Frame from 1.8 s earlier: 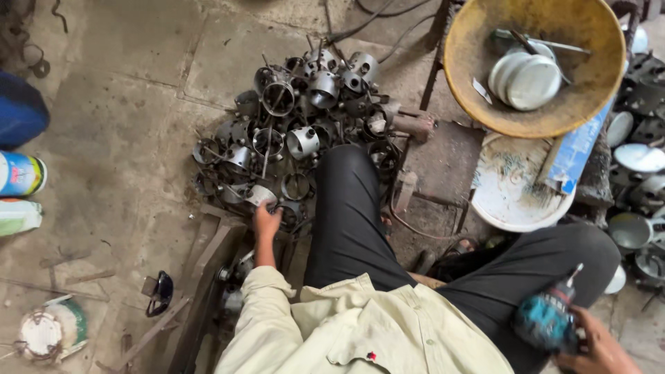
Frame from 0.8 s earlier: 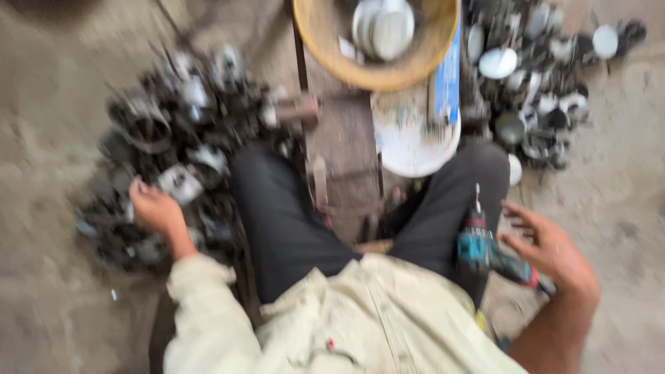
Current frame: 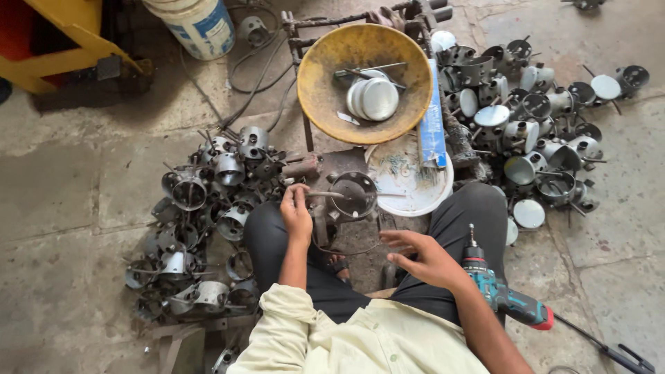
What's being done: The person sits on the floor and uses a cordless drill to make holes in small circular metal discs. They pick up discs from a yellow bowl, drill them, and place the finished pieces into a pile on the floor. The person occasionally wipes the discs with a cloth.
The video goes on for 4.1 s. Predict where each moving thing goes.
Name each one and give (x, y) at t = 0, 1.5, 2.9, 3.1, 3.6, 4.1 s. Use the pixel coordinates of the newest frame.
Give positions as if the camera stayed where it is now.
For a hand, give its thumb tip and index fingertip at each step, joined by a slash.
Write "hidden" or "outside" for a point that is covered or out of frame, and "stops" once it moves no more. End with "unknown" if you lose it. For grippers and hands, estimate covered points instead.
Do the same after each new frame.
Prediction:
metal housing with rods: (351, 194) (337, 187) stops
green striped cloth: hidden (571, 271) (495, 272) (482, 260) (499, 266) (546, 242)
round metal disc: (379, 100) (381, 99) hidden (474, 171) (469, 186) (462, 205)
left hand: (298, 189)/(305, 191) (379, 128)/(364, 80) (467, 169)/(482, 165) (482, 162)/(480, 162) (464, 177)/(473, 177) (442, 185)/(440, 176)
right hand: (391, 258)/(383, 234) (611, 292)/(622, 300) (469, 198)/(471, 178) (480, 190)/(477, 184) (475, 212)/(467, 190) (646, 195)/(636, 187)

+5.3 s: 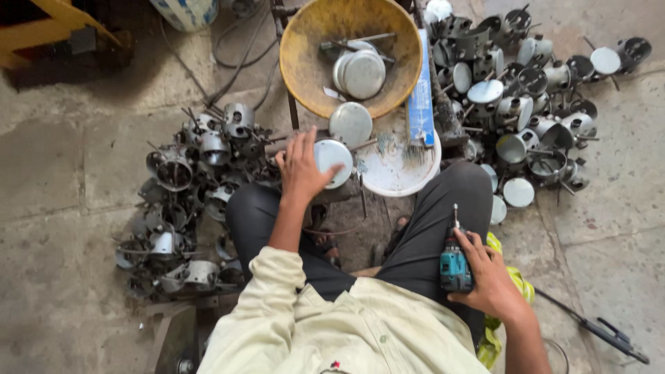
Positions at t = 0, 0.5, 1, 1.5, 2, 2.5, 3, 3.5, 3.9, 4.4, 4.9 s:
teal cordless drill: (455, 266) (457, 267) (456, 263) (460, 264) (464, 249) (483, 225) (456, 219) (433, 226) (416, 230) (405, 244) (390, 209)
left hand: (345, 172)/(313, 128) (340, 189)/(318, 137) (346, 185)/(314, 123) (391, 168)/(398, 156) (390, 140)/(393, 140) (403, 195)/(401, 191) (382, 172)/(383, 174) (370, 169)/(372, 168) (359, 185)/(362, 185) (329, 205)/(334, 201) (329, 160)/(335, 158)
right hand: (452, 302)/(455, 229) (452, 300)/(453, 227) (447, 297)/(453, 226) (454, 291)/(474, 228) (451, 264)/(472, 218) (478, 251)/(456, 215) (463, 241)/(429, 217) unknown

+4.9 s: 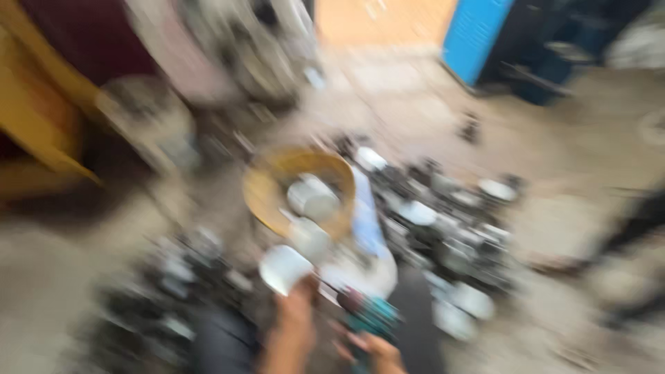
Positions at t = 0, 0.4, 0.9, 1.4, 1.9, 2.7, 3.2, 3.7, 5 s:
teal cordless drill: (372, 317) (387, 323) (377, 341) (425, 316) (423, 319) (376, 299) (381, 301) (356, 298) (336, 246)
round metal disc: (285, 269) (285, 269) (285, 269) (294, 261) (295, 254) (295, 259) (293, 260) (292, 262) (279, 266)
small screw: hidden (340, 285) (326, 292) (372, 279) (371, 291) (330, 272) (333, 272) (313, 271) (311, 265)
left hand: (309, 270)/(314, 268) (320, 281)/(326, 280) (320, 291)/(329, 291) (327, 299)/(295, 255) (328, 297)/(301, 256) (333, 315)/(312, 279) (340, 316)/(307, 268) (338, 313)/(310, 271) (336, 302)/(308, 266)
right hand: (359, 341)/(346, 328) (378, 347)/(358, 335) (367, 359)/(362, 325) (412, 343)/(406, 319) (410, 343)/(407, 325) (368, 320)/(371, 294) (368, 321)/(371, 294) (358, 315)/(354, 285) (352, 257)/(346, 244)

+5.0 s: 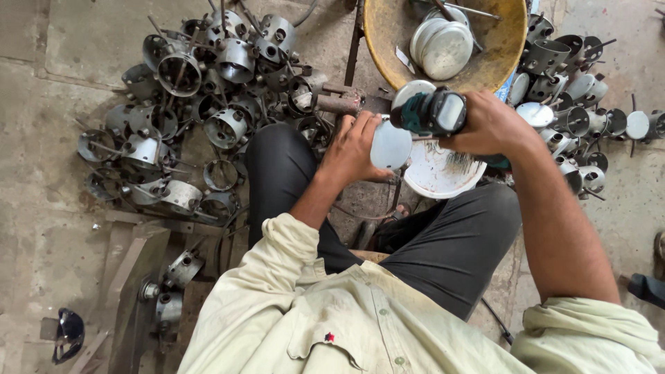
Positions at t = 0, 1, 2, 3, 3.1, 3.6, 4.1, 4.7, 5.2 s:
teal cordless drill: (431, 114) (451, 155) (444, 143) (449, 122) (449, 123) (449, 118) (430, 87) (427, 88) (422, 87)
right hand: (444, 144)/(444, 119) (456, 182)/(457, 143) (449, 174)/(455, 131) (444, 156)/(438, 130) (443, 156)/(438, 130) (443, 150)/(438, 124) (448, 122)/(443, 100) (450, 124)/(445, 99) (444, 117)/(439, 94)

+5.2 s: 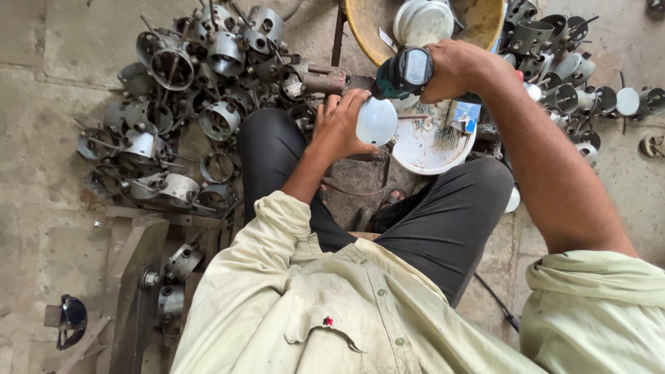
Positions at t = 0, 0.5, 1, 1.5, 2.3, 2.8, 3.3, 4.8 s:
teal cordless drill: (407, 72) (444, 97) (522, 196) (520, 195) (440, 225) (433, 226) (439, 218) (439, 205)
small screw: hidden hidden hidden hidden (402, 157) (394, 164) (402, 151) (394, 143)
left hand: (372, 155)/(366, 94) (373, 153)/(368, 91) (423, 156)/(439, 141) (426, 130)/(426, 133) (390, 155)/(398, 157) (387, 157)/(392, 159) (405, 162)/(402, 153) (375, 155)/(366, 90)
right hand: (430, 99)/(424, 78) (447, 133)/(445, 91) (498, 211)/(498, 197) (499, 208)/(498, 192) (412, 247)/(414, 225) (405, 248)/(403, 227) (418, 230)/(425, 215) (423, 223)/(436, 198)

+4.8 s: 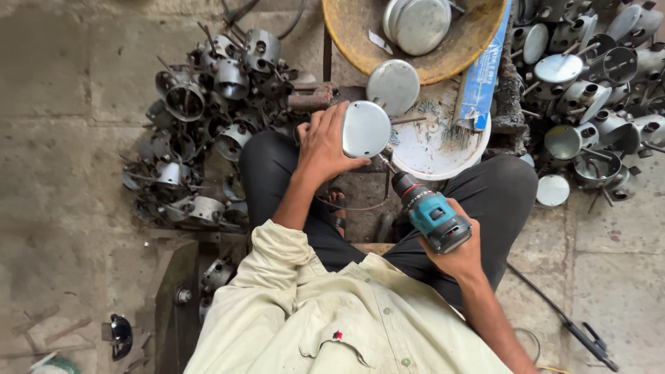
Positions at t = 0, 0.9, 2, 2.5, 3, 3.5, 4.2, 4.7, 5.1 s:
teal cordless drill: (433, 216) (419, 215) (463, 214) (436, 217) (431, 216) (428, 202) (427, 184) (414, 155) (411, 158)
small screw: (378, 155) (372, 164) (402, 155) (374, 166) (371, 166) (368, 162) (368, 162) (364, 161) (361, 161)
right hand: (418, 236)/(429, 209) (413, 233)/(421, 202) (432, 231)/(435, 210) (426, 231)/(432, 199) (423, 230)/(428, 197) (428, 223)/(426, 189) (433, 206)/(427, 175) (432, 178)/(432, 153) (426, 181)/(425, 156)

